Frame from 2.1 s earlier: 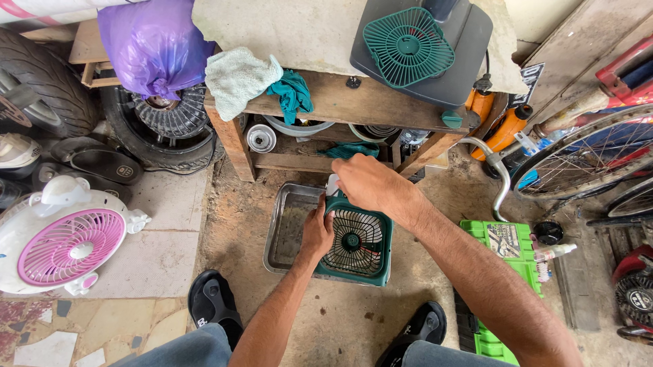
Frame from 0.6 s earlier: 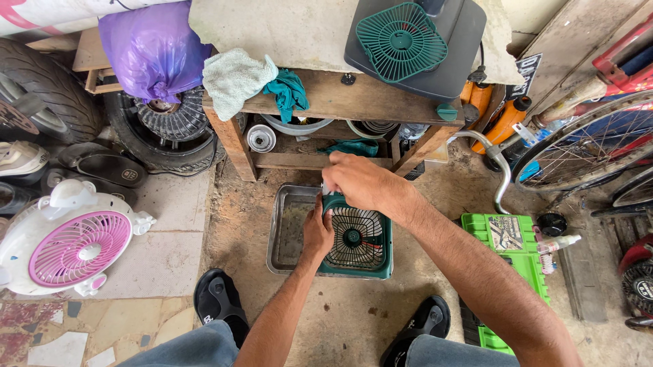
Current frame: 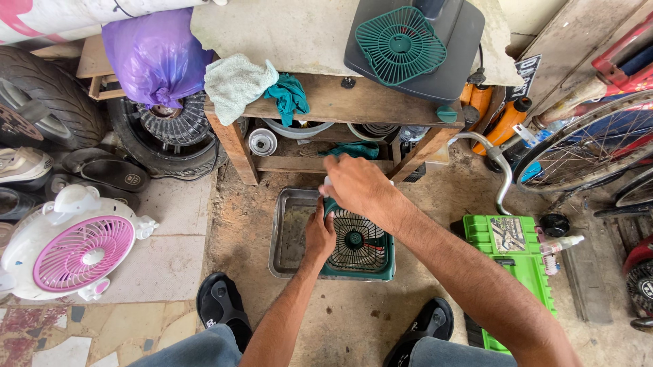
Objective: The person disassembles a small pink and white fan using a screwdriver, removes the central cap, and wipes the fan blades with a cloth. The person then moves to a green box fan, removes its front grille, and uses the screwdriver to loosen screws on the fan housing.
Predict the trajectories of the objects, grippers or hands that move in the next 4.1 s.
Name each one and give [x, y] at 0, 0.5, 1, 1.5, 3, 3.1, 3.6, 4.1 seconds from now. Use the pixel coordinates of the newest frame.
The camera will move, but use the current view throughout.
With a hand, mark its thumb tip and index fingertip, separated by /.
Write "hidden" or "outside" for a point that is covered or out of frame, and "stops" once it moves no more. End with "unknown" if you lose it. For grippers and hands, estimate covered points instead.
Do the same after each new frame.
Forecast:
right hand: [331, 189]/[336, 173] [336, 180]/[345, 172] [343, 180]/[332, 161] [336, 187]/[323, 170] [336, 177]/[343, 170] [342, 179]/[337, 165] [335, 193]/[323, 182] [355, 186]/[344, 185]

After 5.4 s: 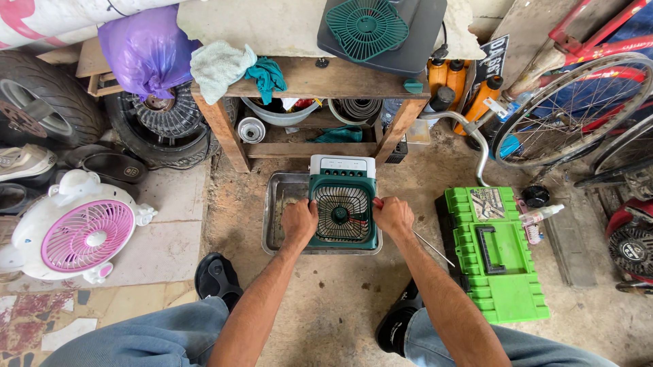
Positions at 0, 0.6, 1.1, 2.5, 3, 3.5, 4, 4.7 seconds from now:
red-handled screwdriver: [405, 225] [411, 193] [424, 144] [396, 163] [394, 165] [392, 167] [389, 173] [403, 196]
left hand: [315, 201]/[309, 208] [316, 201]/[310, 210] [328, 197]/[313, 181] [380, 215]/[369, 202] [320, 199]/[303, 186] [318, 200]/[305, 194] [319, 201]/[306, 193] [381, 233]/[369, 207]
right hand: [374, 203]/[379, 208] [390, 172]/[398, 181] [410, 128]/[428, 143] [385, 150]/[401, 160] [392, 151]/[412, 155] [392, 156]/[406, 154] [392, 167]/[396, 160] [407, 192]/[413, 193]

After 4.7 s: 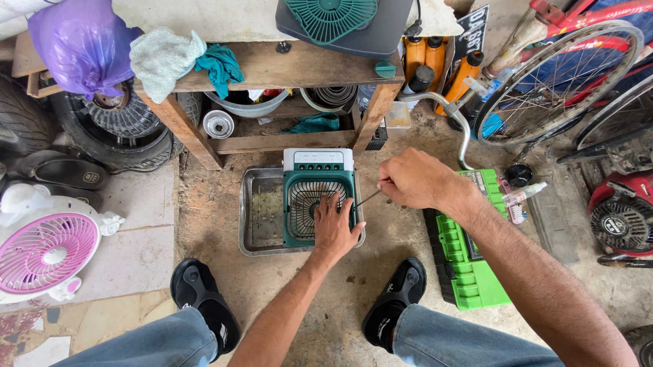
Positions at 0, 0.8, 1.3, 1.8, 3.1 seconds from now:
red-handled screwdriver: [380, 191] [380, 192] [386, 187] [383, 191] [363, 204]
right hand: [383, 186]/[390, 186] [386, 186]/[390, 187] [394, 181]/[397, 180] [390, 183]/[395, 185] [362, 199]/[374, 186]

